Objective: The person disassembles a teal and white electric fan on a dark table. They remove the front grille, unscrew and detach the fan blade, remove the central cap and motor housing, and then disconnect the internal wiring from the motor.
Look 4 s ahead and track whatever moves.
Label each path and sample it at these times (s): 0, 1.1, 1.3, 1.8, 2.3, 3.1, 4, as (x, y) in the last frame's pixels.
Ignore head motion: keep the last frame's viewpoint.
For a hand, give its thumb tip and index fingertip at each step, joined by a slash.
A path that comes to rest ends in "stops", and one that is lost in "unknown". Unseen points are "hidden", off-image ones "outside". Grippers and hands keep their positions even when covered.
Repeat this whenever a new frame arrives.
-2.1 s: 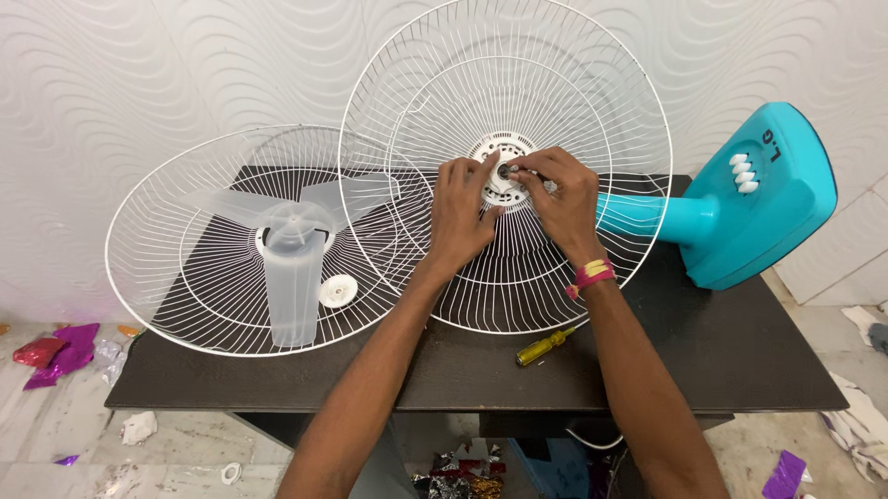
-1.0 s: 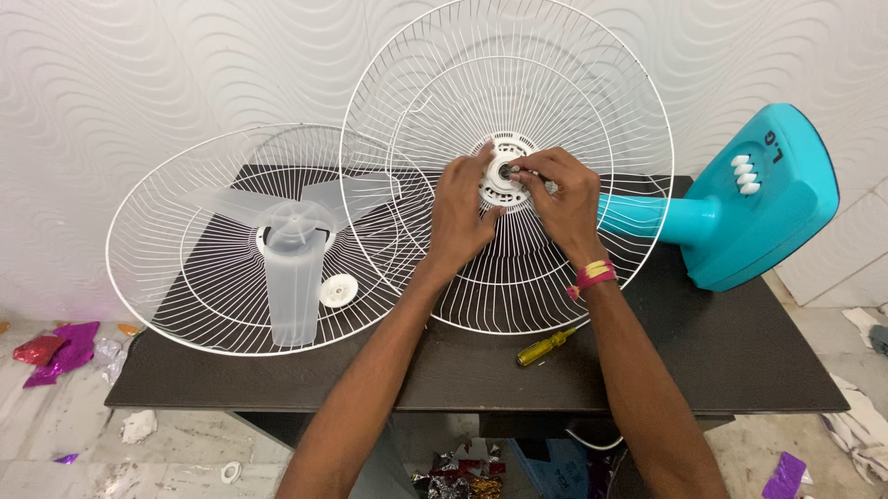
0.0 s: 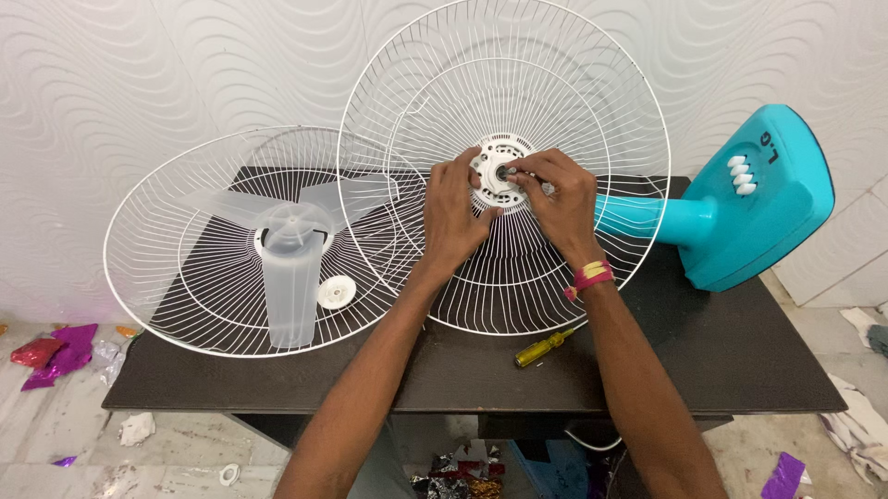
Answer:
left hand: (503, 216)/(475, 156) (502, 207)/(492, 141) (502, 211)/(480, 151) (497, 211)/(486, 156) (499, 206)/(495, 155) (512, 206)/(494, 152) (517, 204)/(508, 162)
right hand: (514, 173)/(512, 166) (514, 172)/(513, 167) (514, 173)/(514, 169) (513, 173)/(513, 169) (512, 175)/(513, 168) (510, 177)/(509, 168) (509, 177)/(532, 153)

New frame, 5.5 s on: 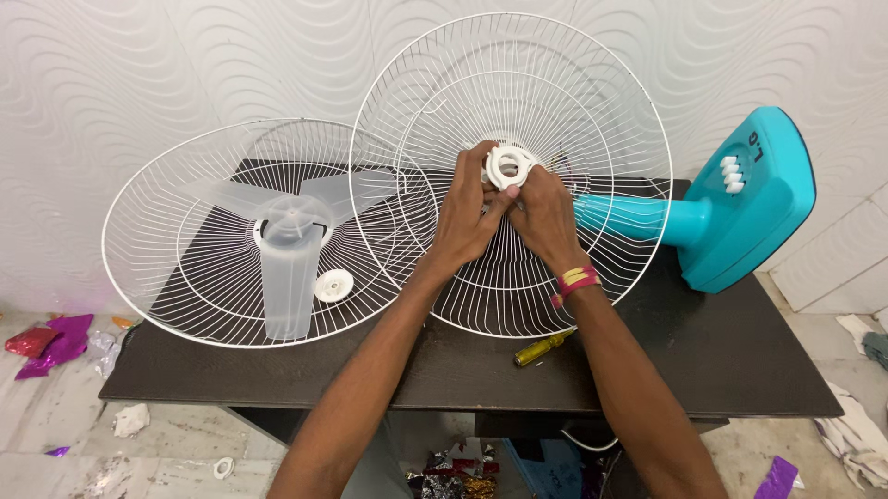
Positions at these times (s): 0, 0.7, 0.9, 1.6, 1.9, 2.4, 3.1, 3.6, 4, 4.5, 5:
white wire rear fan grille: (509, 176) (509, 176) (509, 176) (509, 176) (509, 176) (509, 176) (509, 176) (507, 188) (504, 192) (501, 196) (464, 193)
white plastic ring nut: (508, 166) (508, 171) (496, 168) (391, 164) (308, 213) (360, 268) stops
left hand: (519, 186)/(496, 144) (522, 193)/(493, 152) (513, 189)/(479, 147) (418, 178)/(372, 140) (330, 220)/(290, 187) (352, 274)/(350, 245) (351, 242)/(346, 237) (369, 235)/(365, 230) (363, 237)/(361, 231) (356, 235)/(355, 228) (303, 235)/(310, 220)
right hand: (509, 198)/(509, 176) (496, 196)/(507, 180) (510, 195)/(508, 186) (497, 199)/(498, 191) (496, 197)/(499, 192) (496, 197)/(500, 191) (490, 203)/(500, 191) (495, 208)/(504, 197) (488, 210)/(499, 204) (484, 211)/(494, 208) (517, 176)/(522, 168)

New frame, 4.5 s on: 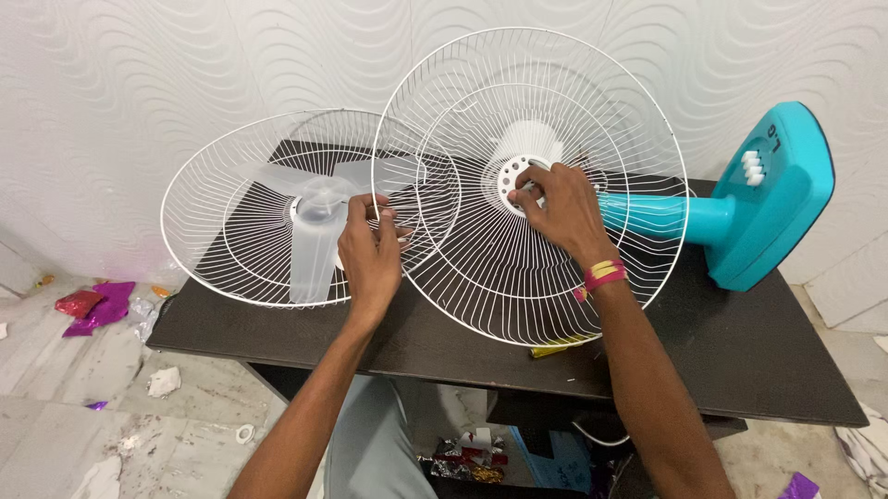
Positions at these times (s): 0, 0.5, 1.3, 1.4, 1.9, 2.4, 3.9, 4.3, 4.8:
white wire rear fan grille: (529, 184) (493, 177) (328, 183) (324, 181) (325, 181) (313, 183) (326, 180) stops
white plastic ring nut: (390, 235) (390, 235) (390, 235) (390, 235) (390, 235) (390, 235) (390, 251) (401, 254) (437, 267)
white fan motor: (529, 144) (535, 145) (519, 164) stops
left hand: (389, 209)/(388, 202) (341, 205)/(348, 193) (179, 229)/(177, 218) (184, 227)/(175, 216) (189, 211)/(121, 202) (388, 269)/(364, 270) (365, 264)/(350, 267) (360, 260)/(348, 264) (362, 257)/(348, 264)
right hand: (511, 195)/(521, 194) (546, 159)/(551, 153) (494, 190)/(498, 184) (475, 225)/(477, 212) (463, 233)/(461, 213) (460, 243)/(452, 227) (408, 257)/(418, 257) (409, 268)/(417, 261) (442, 293)/(449, 267)

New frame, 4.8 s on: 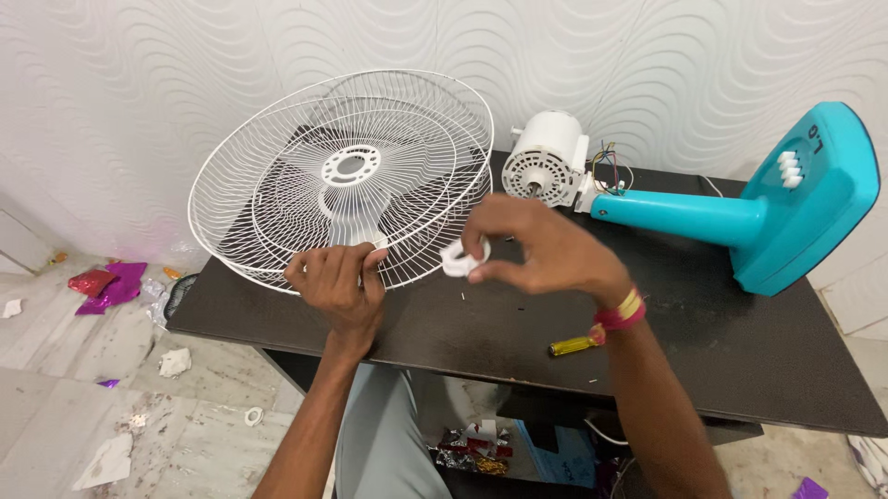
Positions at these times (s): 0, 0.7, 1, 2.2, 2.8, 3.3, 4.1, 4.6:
white plastic ring nut: (465, 256) (417, 205) (418, 226) stops
white fan motor: (544, 161) (544, 161) (544, 161) (552, 155) (581, 196) (580, 195) (572, 198) (570, 195)
teal fan stand: (784, 209) (784, 209) (784, 209) (784, 209) (784, 209) (784, 209) (818, 206) (825, 211)
left hand: (386, 245)/(372, 252) (395, 257)/(387, 267) (398, 259)/(393, 259) (560, 227)/(528, 195) (602, 300)/(588, 250) (577, 247)/(565, 214) (559, 217)/(551, 175) (552, 216)/(561, 176)
right hand: (469, 283)/(476, 257) (426, 225)/(413, 206) (440, 215)/(430, 204) (537, 217)/(538, 186) (614, 235)/(603, 228) (601, 229)/(618, 199) (635, 249)/(640, 198) (621, 250)/(634, 216)

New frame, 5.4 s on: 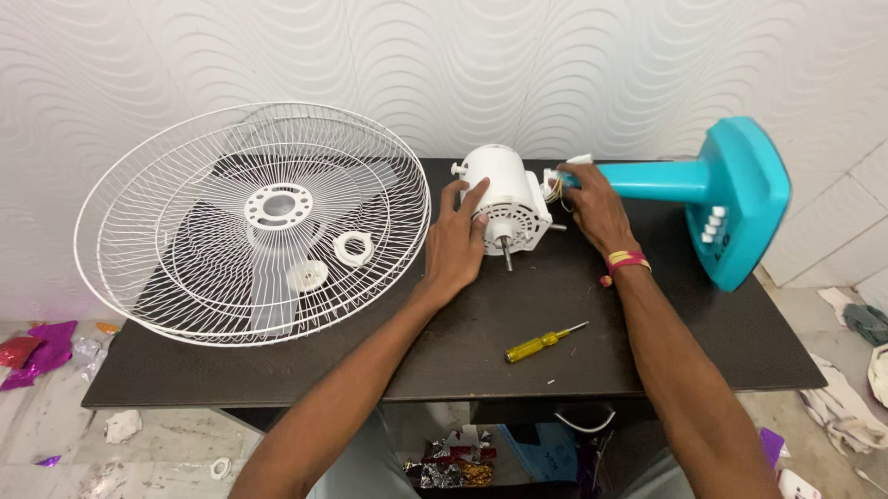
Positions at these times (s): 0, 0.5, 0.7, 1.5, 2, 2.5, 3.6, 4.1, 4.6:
left hand: (481, 216)/(483, 182) (496, 221)/(474, 188) (500, 228)/(493, 181) (530, 228)/(512, 193) (533, 198)/(547, 183) (541, 192)/(536, 174) (541, 185)/(546, 176) (552, 190)/(549, 180) (552, 195)/(547, 187)
right hand: (583, 202)/(551, 185) (587, 201)/(575, 196) (579, 209)/(590, 193) (549, 226)/(561, 186) (567, 194)/(572, 186) (570, 192)/(573, 188) (546, 190)/(548, 184) (553, 179)/(555, 180) (559, 172)/(554, 175)

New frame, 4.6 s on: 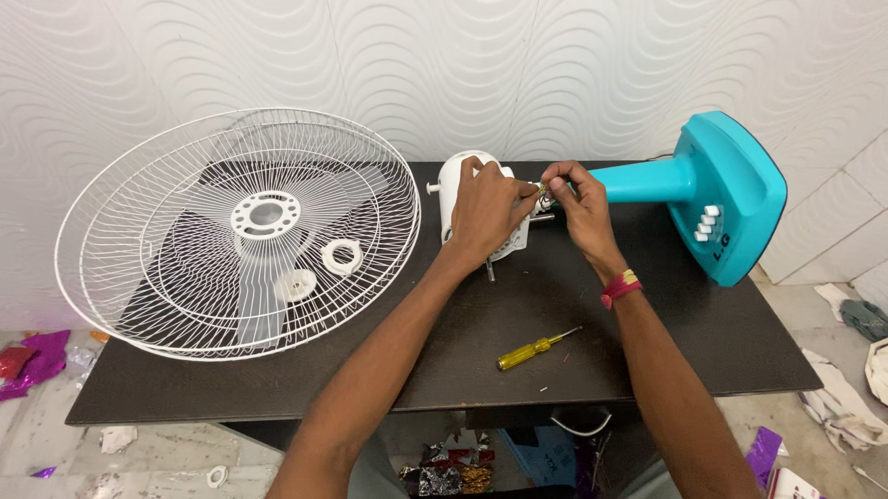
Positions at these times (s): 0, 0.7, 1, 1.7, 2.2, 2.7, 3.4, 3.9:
left hand: (541, 200)/(536, 193) (538, 197)/(534, 190) (537, 197)/(534, 188) (533, 198)/(531, 187) (533, 199)/(531, 192) (531, 192)/(529, 190) (506, 165)/(505, 167) (522, 191)/(524, 175)
right hand: (548, 177)/(543, 180) (541, 183)/(545, 186) (544, 183)/(546, 183) (535, 187)/(546, 178) (541, 182)/(543, 184) (532, 189)/(541, 186) (540, 195)/(546, 196) (536, 199)/(546, 179)

